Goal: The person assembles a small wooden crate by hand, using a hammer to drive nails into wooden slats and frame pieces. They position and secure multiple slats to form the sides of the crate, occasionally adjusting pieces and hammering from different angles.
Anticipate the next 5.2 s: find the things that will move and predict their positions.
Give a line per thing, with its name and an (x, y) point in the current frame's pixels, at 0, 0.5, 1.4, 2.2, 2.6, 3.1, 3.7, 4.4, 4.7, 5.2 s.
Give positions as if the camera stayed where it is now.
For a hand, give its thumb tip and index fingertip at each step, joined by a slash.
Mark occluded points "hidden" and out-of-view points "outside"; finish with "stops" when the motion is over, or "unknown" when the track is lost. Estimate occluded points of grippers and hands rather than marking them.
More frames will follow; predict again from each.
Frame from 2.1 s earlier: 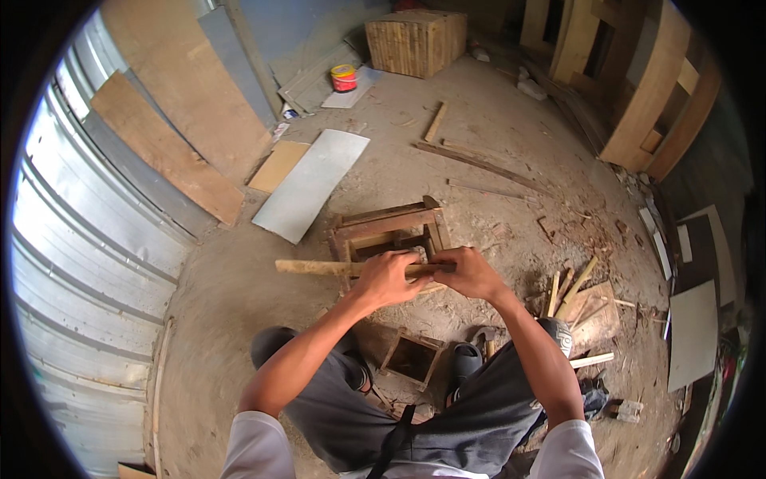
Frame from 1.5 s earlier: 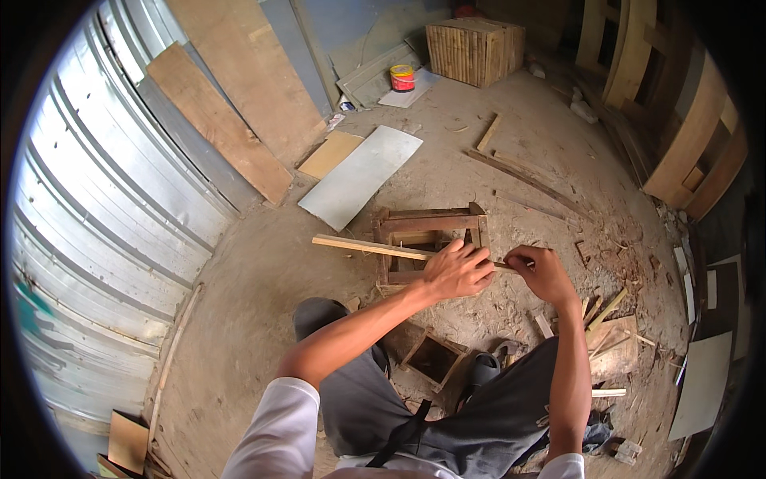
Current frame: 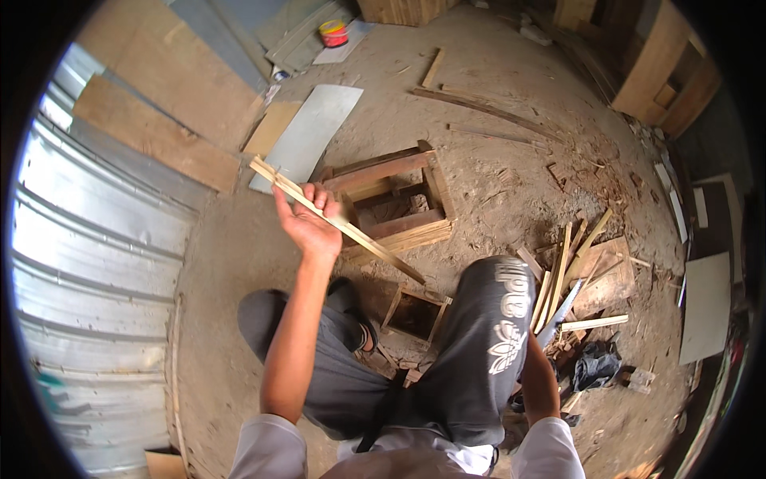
long pale wooden slat: (339, 223) (387, 274) (407, 290) (402, 304) (402, 302) (404, 299) (381, 270) (363, 307) (362, 310) (368, 310)
claw hammer with wooden handle: hidden (645, 242) (440, 317) (435, 317) (431, 313) (437, 310) (476, 297) (444, 313) (434, 312) (437, 313)
left hand: (275, 189)/(311, 201) (325, 257)/(351, 270) (373, 302)/(364, 308) (400, 305)/(395, 308) (399, 303)/(393, 305) (401, 302)/(394, 303) (405, 295)/(405, 292) (378, 300)/(371, 301) stops
right hand: (508, 304)/(515, 299) (628, 240)/(629, 237) (424, 312)/(436, 304) (417, 313)/(429, 307) (420, 307)/(426, 300) (420, 307)/(430, 304) (461, 286)/(461, 287) (431, 306)/(440, 302) (423, 306)/(432, 302) (421, 308)/(427, 297)

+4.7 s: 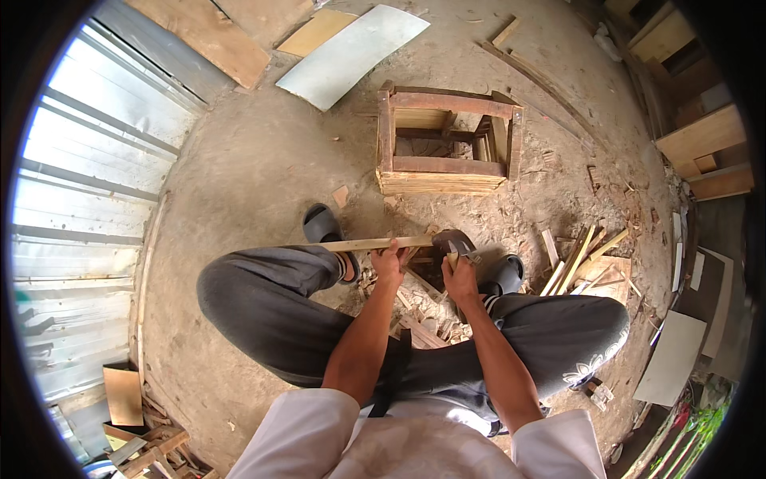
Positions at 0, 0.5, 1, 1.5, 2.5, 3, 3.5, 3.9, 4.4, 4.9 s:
long pale wooden slat: (373, 243) (381, 246) (387, 245) (383, 244) (392, 247) (393, 247) (393, 249) (430, 167) (457, 172) (454, 188)
claw hammer with wooden handle: (455, 266) (459, 269) (456, 269) (459, 268) (457, 277) (459, 271) (461, 264) (523, 262) (533, 269) (555, 279)
left hand: (395, 239)/(385, 240) (396, 237)/(387, 239) (396, 239)/(384, 240) (390, 241)/(387, 245) (408, 242)/(393, 238) (407, 244)/(392, 241) (406, 244)/(389, 247) (424, 160)/(408, 196) (469, 164)/(430, 192) (457, 182)/(435, 199)
right hand: (447, 257)/(454, 255) (445, 258)/(453, 249) (449, 258)/(452, 257) (450, 260)/(456, 259) (449, 259)/(449, 269) (449, 262)/(447, 264) (452, 255)/(454, 257) (499, 252)/(503, 257) (499, 270)/(516, 274) (535, 272)/(545, 288)

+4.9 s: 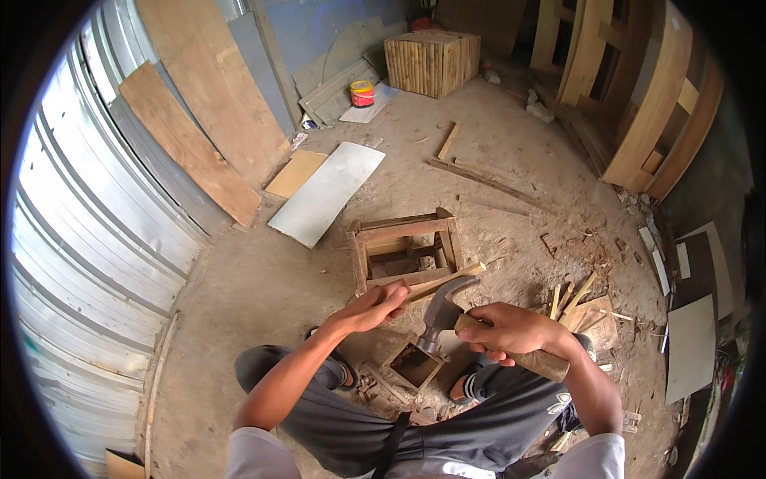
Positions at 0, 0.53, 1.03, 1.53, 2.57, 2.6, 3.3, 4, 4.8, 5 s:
long pale wooden slat: (407, 295) (398, 281) (404, 291) (379, 292) (385, 304) (385, 304) (391, 313) (387, 318) (399, 331) (385, 334)
claw hammer with wooden handle: (485, 334) (502, 296) (480, 341) (504, 313) (479, 347) (482, 345) (482, 332) (490, 347) (473, 345) (451, 347)
left hand: (404, 290)/(398, 306) (392, 287)/(390, 306) (396, 286)/(385, 305) (365, 286)/(362, 311) (375, 300)/(366, 322) (374, 301)/(367, 322) (389, 316)/(383, 310) (386, 321)/(380, 314) (384, 340)/(371, 351) (376, 339)/(362, 351)
right hand: (465, 333)/(481, 343) (480, 286)/(488, 298) (457, 351)/(468, 349) (481, 321)/(493, 326) (454, 356)/(472, 362) (456, 355)/(474, 361) (451, 327)/(473, 345) (465, 349)/(478, 357) (456, 343)/(466, 352) (430, 344)/(441, 353)

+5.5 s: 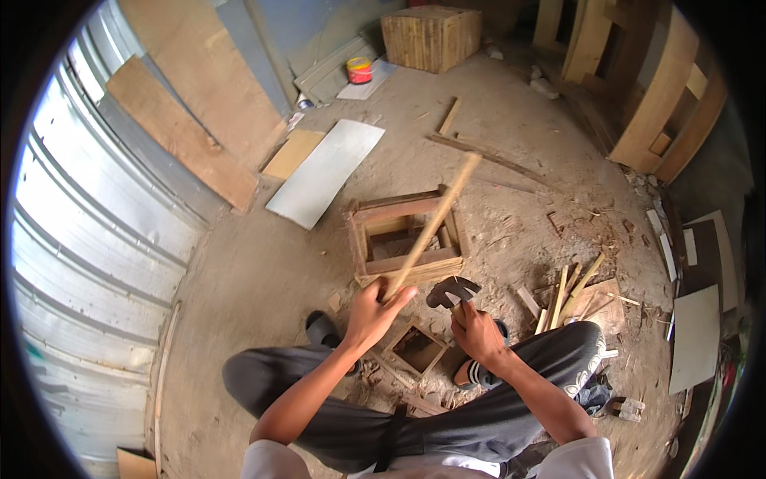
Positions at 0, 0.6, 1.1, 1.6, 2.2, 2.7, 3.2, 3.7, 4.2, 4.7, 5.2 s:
long pale wooden slat: (407, 266) (429, 281) (449, 306) (414, 319) (412, 297) (442, 320) (447, 313) (445, 314) (435, 336) (443, 296) (409, 359)
claw hammer with wooden handle: (467, 319) (446, 337) (446, 341) (473, 326) (457, 360) (438, 380) (451, 366) (457, 364) (452, 393) (451, 367) (461, 350)
left hand: (407, 292)/(396, 295) (418, 310)/(414, 311) (420, 323)/(412, 323) (408, 341)/(406, 346) (398, 309)/(415, 312) (420, 334)/(424, 337) (411, 330)/(405, 341) (400, 344)/(397, 363) (394, 372)/(399, 380) (404, 345)/(411, 333) (412, 355)/(417, 351)
right hand: (454, 321)/(464, 307) (439, 342)/(442, 325) (444, 341)/(444, 320) (465, 331)/(474, 316) (438, 361)/(447, 351) (419, 387)/(426, 379) (431, 372)/(437, 369) (437, 369)/(444, 370) (432, 399)/(439, 401) (438, 372)/(444, 355) (464, 361)/(463, 342)

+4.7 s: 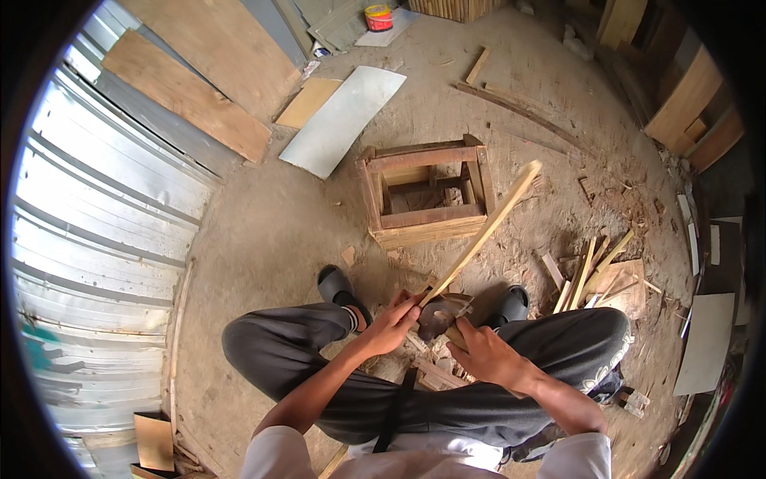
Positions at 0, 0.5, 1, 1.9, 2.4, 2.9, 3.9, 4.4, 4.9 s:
long pale wooden slat: (463, 259) (421, 328) (468, 285) (463, 289) (346, 242) (414, 207) (435, 230) (389, 186) (416, 201)
claw hammer with wooden handle: (466, 340) (478, 322) (513, 336) (485, 360) (474, 317) (475, 321) (517, 270) (520, 273) (522, 276)
left hand: (417, 311)/(426, 297) (424, 326)/(431, 319) (428, 318)/(428, 324) (413, 333)/(410, 368) (388, 295)/(390, 313) (443, 293)/(439, 293) (429, 288)/(419, 294) (428, 226)/(422, 218) (448, 206)/(453, 207)
right hand: (451, 345)/(460, 326) (480, 333)/(482, 313) (490, 340)/(499, 335) (450, 355)/(465, 357) (460, 321)/(469, 295) (470, 328)/(475, 312) (510, 274)/(516, 264) (507, 211)/(506, 216) (496, 218)/(495, 207)

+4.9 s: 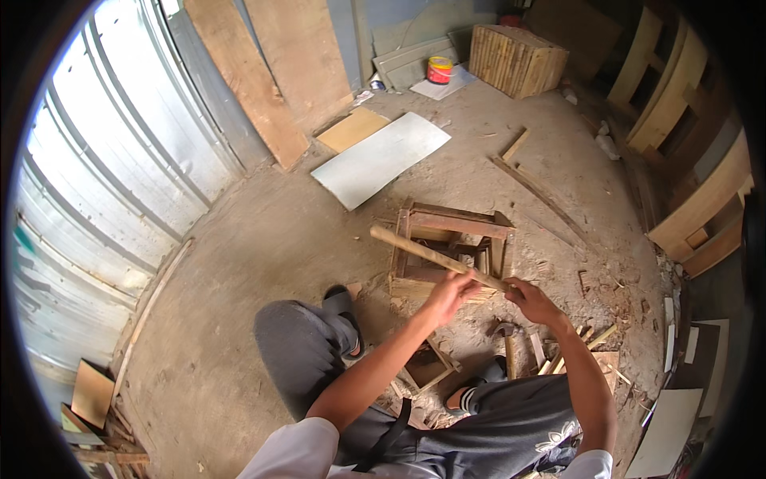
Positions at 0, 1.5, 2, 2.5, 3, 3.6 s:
long pale wooden slat: (440, 260) (446, 275) (442, 269) (436, 272) stops
left hand: (469, 272)/(471, 274) (380, 264)/(377, 262) (374, 261)/(368, 258) (379, 263)/(375, 263) (386, 267)/(380, 270) (383, 270)/(380, 270)
right hand: (506, 293)/(507, 283) (504, 289)/(515, 272) (511, 278)/(510, 274) stops

